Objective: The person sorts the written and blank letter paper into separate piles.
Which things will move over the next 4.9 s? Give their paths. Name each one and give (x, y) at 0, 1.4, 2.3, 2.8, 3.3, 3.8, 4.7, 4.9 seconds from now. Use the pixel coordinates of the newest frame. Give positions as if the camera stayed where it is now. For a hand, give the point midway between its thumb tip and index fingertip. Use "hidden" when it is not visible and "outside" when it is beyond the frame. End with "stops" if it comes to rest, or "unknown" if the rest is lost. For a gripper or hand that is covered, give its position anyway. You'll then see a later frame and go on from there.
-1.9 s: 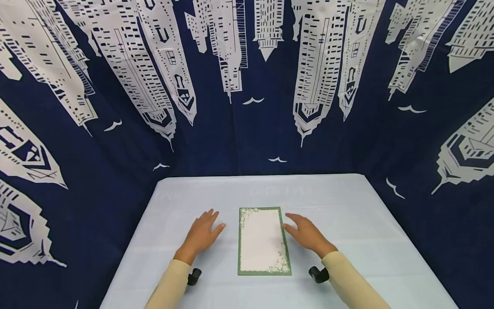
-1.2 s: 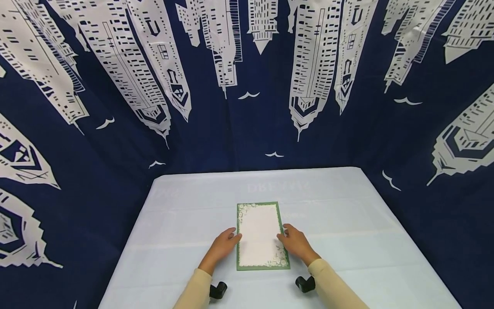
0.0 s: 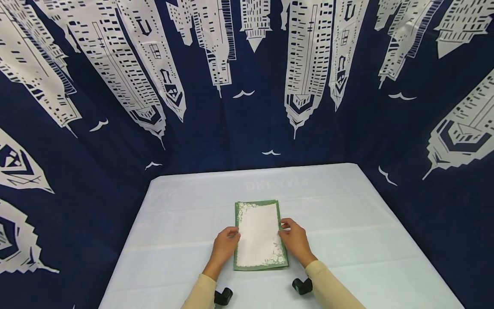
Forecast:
blank green-bordered letter paper: (259, 235) (205, 239) stops
written green-bordered letter paper: hidden (258, 234) (258, 234) (258, 234) (258, 236) (261, 239) (306, 231) (309, 233)
left hand: (245, 232) (187, 235) (218, 232) (239, 236) (241, 234) (242, 234) (288, 228) (292, 230)
right hand: (285, 226) (231, 232) (272, 223) (285, 228) (284, 229) (287, 230) (332, 222) (337, 226)

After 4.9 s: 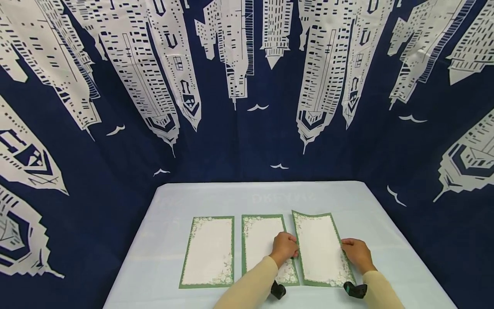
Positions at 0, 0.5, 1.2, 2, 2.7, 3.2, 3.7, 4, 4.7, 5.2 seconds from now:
blank green-bordered letter paper: (266, 247) (266, 247) (266, 247) (266, 249) (258, 244) (221, 245) (208, 250) stops
left hand: (302, 246) (294, 248) (249, 242) (252, 242) (241, 240) (204, 242) (190, 246) (190, 247) (252, 246) (254, 246)
right hand: (347, 243) (350, 244) (298, 242) (294, 243) (284, 237) (249, 238) (237, 246) (244, 241) (293, 244) (289, 246)

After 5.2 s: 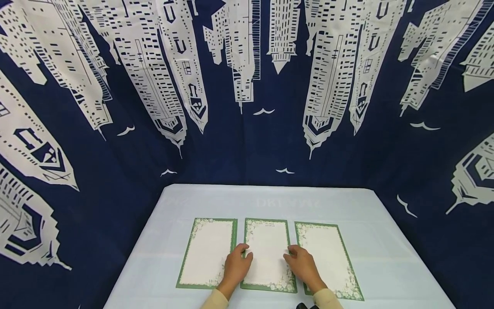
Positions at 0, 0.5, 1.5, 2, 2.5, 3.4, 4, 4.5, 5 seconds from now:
written green-bordered letter paper: (268, 253) (267, 258) (311, 254) (324, 260) stops
left hand: (256, 250) (251, 247) (294, 246) (308, 252) (296, 250) (248, 240) (251, 241) (250, 241) (244, 241)
right hand: (292, 252) (295, 250) (338, 246) (351, 254) (355, 253) (295, 248) (296, 247) (294, 247) (291, 243)

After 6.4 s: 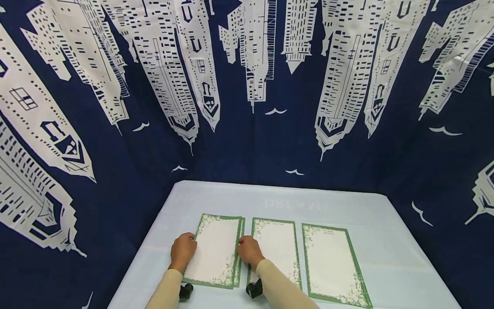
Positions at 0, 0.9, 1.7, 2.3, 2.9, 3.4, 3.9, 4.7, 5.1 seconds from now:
written green-bordered letter paper: (276, 253) (276, 253) (276, 253) (275, 261) (308, 257) (328, 260) (331, 263) stops
left hand: (200, 240) (252, 244) (264, 248) (257, 246) (289, 245) (310, 249) (314, 254) (268, 245) (264, 245)
right hand: (244, 243) (304, 249) (300, 252) (304, 252) (339, 252) (357, 254) (361, 259) (311, 250) (304, 250)

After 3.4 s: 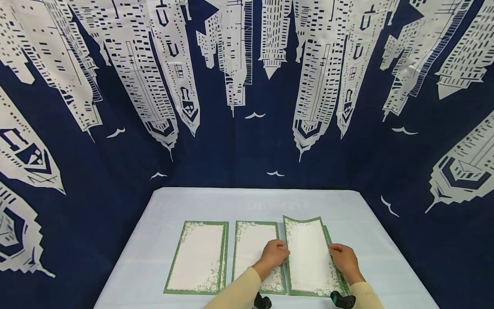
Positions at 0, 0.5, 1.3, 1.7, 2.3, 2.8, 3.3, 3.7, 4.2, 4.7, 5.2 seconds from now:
blank green-bordered letter paper: (256, 253) (256, 253) (256, 253) (256, 253) (265, 252) (263, 262) (246, 253) (216, 254) (202, 257) stops
left hand: (293, 247) (297, 251) (253, 247) (248, 247) (245, 245) (242, 250) (224, 244) (197, 243) (186, 244) (184, 247) (221, 246)
right hand: (335, 247) (340, 252) (294, 248) (287, 248) (285, 249) (285, 251) (270, 243) (243, 244) (228, 249) (233, 252) (270, 247)

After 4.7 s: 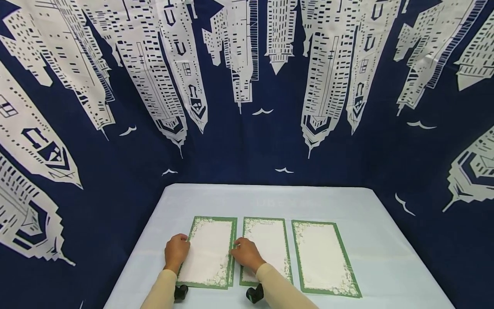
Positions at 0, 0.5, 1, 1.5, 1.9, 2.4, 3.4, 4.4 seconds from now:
written green-bordered letter paper: (266, 250) (266, 250) (266, 250) (266, 250) (266, 250) (270, 257) (324, 255) (322, 255)
left hand: (193, 240) (228, 240) (254, 244) (256, 244) (253, 242) (255, 248) (308, 250) (258, 240)
right hand: (240, 247) (276, 243) (294, 247) (291, 248) (290, 249) (297, 247) (353, 251) (310, 246)

